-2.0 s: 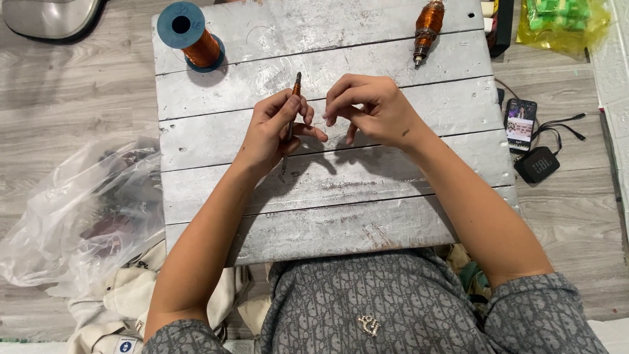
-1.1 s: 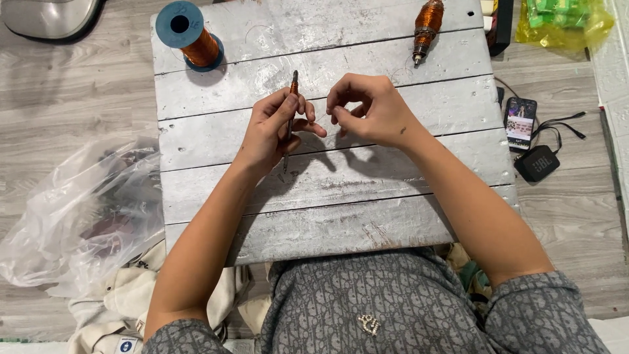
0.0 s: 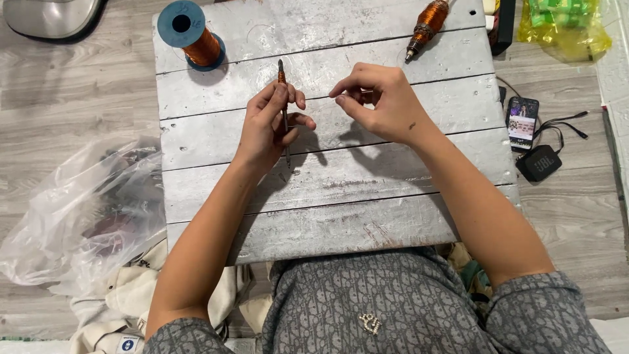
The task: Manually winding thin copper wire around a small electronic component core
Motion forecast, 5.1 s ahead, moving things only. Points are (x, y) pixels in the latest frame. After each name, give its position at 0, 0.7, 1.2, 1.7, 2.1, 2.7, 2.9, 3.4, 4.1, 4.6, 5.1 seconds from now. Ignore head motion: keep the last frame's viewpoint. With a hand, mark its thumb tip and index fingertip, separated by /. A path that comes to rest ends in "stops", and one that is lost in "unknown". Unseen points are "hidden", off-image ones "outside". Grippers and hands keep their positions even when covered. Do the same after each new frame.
thin metal core wound with copper wire: (284, 96) (275, 87) (217, 60) (198, 50) (234, 60) (305, 111) (314, 141) (304, 99) (306, 106) (309, 111) (314, 111)
left hand: (282, 85)/(293, 96) (277, 76)/(285, 90) (213, 47)/(227, 72) (192, 40)/(206, 64) (243, 57)/(254, 70) (312, 116)/(308, 106) (323, 145)/(315, 144) (309, 102)/(310, 108) (315, 112)/(316, 114) (317, 121)/(310, 115) (319, 115)/(319, 116)
right hand: (341, 98)/(333, 98) (344, 81)/(344, 82) (359, 97)/(357, 100) (376, 97)/(375, 105) (357, 120)/(361, 59) (323, 102)/(328, 107) (330, 111)/(330, 107) (326, 113)/(327, 110) (323, 117)/(322, 113) (328, 109)/(333, 109) (334, 120)/(328, 115)

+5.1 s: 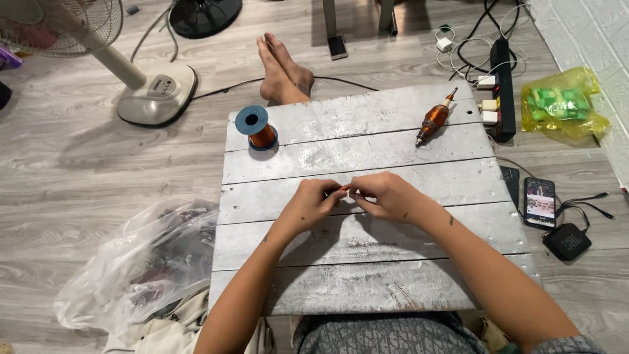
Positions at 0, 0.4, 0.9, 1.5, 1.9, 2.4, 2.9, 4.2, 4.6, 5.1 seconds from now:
thin metal core wound with copper wire: (340, 190) (336, 181) (344, 197) (338, 183) (334, 191) (337, 213) (339, 214) (326, 191) (337, 220) (326, 199)
left hand: (344, 193)/(344, 194) (336, 184)/(339, 194) (346, 202)/(347, 203) (335, 185)/(342, 188) (331, 191)/(336, 203) (334, 214)/(326, 228) (334, 214)/(328, 231) (324, 193)/(322, 207) (335, 221)/(327, 237) (321, 202)/(327, 218)
right hand: (356, 197)/(351, 193) (349, 188)/(347, 188) (351, 197)/(359, 197) (353, 181)/(352, 181) (350, 187)/(351, 188) (344, 201)/(349, 199) (343, 196)/(347, 196) (338, 204)/(340, 202) (341, 201)/(344, 199) (343, 199)/(346, 199)

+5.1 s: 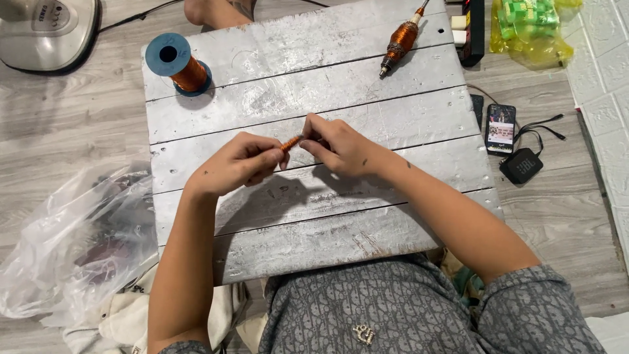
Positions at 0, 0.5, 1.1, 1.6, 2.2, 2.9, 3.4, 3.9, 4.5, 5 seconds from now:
thin metal core wound with copper wire: (284, 148) (287, 131) (305, 159) (308, 164) (310, 170) (307, 163) (297, 149) (295, 130) (295, 134) (294, 127)
left hand: (278, 152)/(288, 170) (285, 137)/(290, 150) (300, 160)/(303, 166) (299, 162)/(306, 177) (303, 167)/(309, 180) (304, 165)/(303, 174) (293, 148)/(301, 159) (298, 135)/(298, 140) (297, 136)/(301, 147) (296, 131)/(300, 142)
right hand: (304, 145)/(307, 144) (309, 145)/(315, 146) (308, 130)/(310, 130) (306, 137)/(312, 137) (310, 133)/(310, 135) (313, 138)/(312, 137) (316, 139)/(316, 138) (317, 132)/(315, 131) stops

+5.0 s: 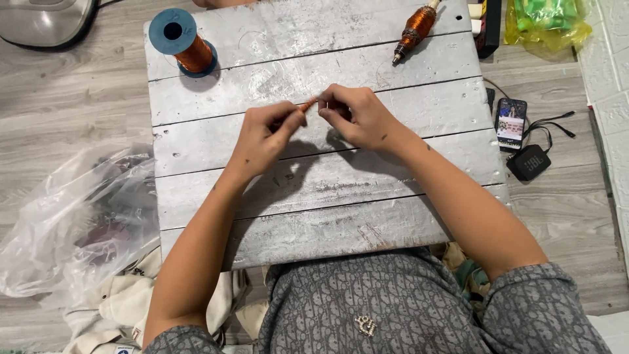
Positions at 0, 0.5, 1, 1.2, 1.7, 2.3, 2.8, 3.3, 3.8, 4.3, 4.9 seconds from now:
thin metal core wound with copper wire: (302, 109) (296, 103) (297, 115) (308, 140) (300, 114) (297, 119) (302, 105) (307, 122) (291, 107) (308, 127) (297, 105)
left hand: (303, 114)/(308, 126) (295, 105)/(301, 119) (291, 119)/(294, 135) (305, 142)/(308, 161) (296, 121)/(303, 135) (293, 117)/(294, 126) (306, 104)/(303, 126) (310, 125)/(303, 132) (296, 114)/(294, 108) (319, 130)/(312, 120) (296, 104)/(302, 117)
right hand: (321, 114)/(321, 112) (317, 120)/(317, 121) (315, 135)/(314, 130) (320, 127)/(315, 125) (317, 121)/(314, 122) (317, 126)/(321, 124) (318, 109)/(314, 112) (319, 116)/(320, 116) (321, 115)/(321, 114) (313, 112)/(315, 111) (317, 112)/(316, 109)

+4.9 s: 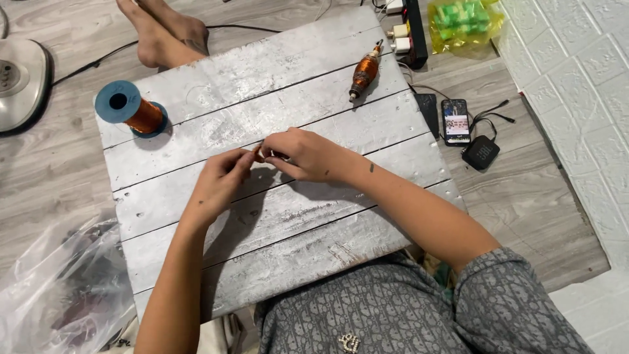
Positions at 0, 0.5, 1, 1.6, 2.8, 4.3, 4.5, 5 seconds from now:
thin metal core wound with copper wire: (253, 153) (218, 136) (67, 214) hidden (273, 165) (271, 178) (251, 159) (270, 196)
motor armature with copper windings: (365, 73) (368, 76) (349, 66) (319, 66) (313, 81) stops
left hand: (250, 153)/(260, 163) (220, 138)/(230, 147) (2, 167)/(25, 164) outside/(10, 233) (273, 172)/(271, 165) (267, 180)/(269, 181) (247, 160)/(254, 164) (268, 195)/(272, 211)
right hand: (268, 159)/(267, 156) (387, 94)/(356, 70) (362, 72)/(338, 61) (328, 75)/(314, 56) (290, 157)/(289, 162) (278, 165)/(280, 165) (277, 171)/(284, 171) (282, 164)/(287, 164)

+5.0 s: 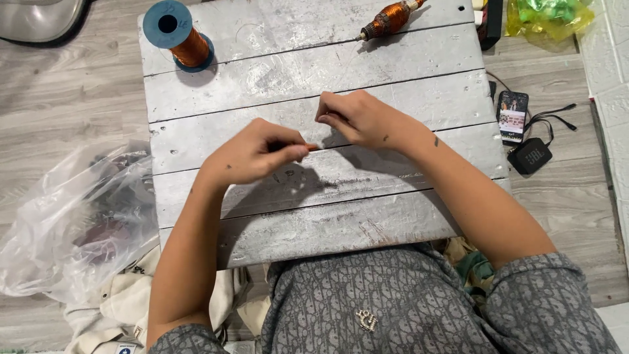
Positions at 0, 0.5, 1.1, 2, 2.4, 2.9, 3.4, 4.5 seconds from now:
thin metal core wound with copper wire: (305, 148) (286, 121) (292, 120) (292, 119) (297, 130) (298, 144) (298, 143) (289, 117)
left hand: (303, 147)/(303, 165) (290, 126)/(291, 135) (296, 125)/(295, 137) (297, 116)/(285, 135) (300, 131)/(287, 148) (306, 144)/(295, 160) (297, 143)/(289, 166) (287, 117)/(277, 144)
right hand: (321, 116)/(326, 117) (318, 135)/(319, 136) (317, 122)/(320, 124) (316, 126)/(322, 126) (318, 124)/(325, 124) (315, 120)/(320, 121) (310, 120)/(315, 123) (310, 129)/(313, 133)

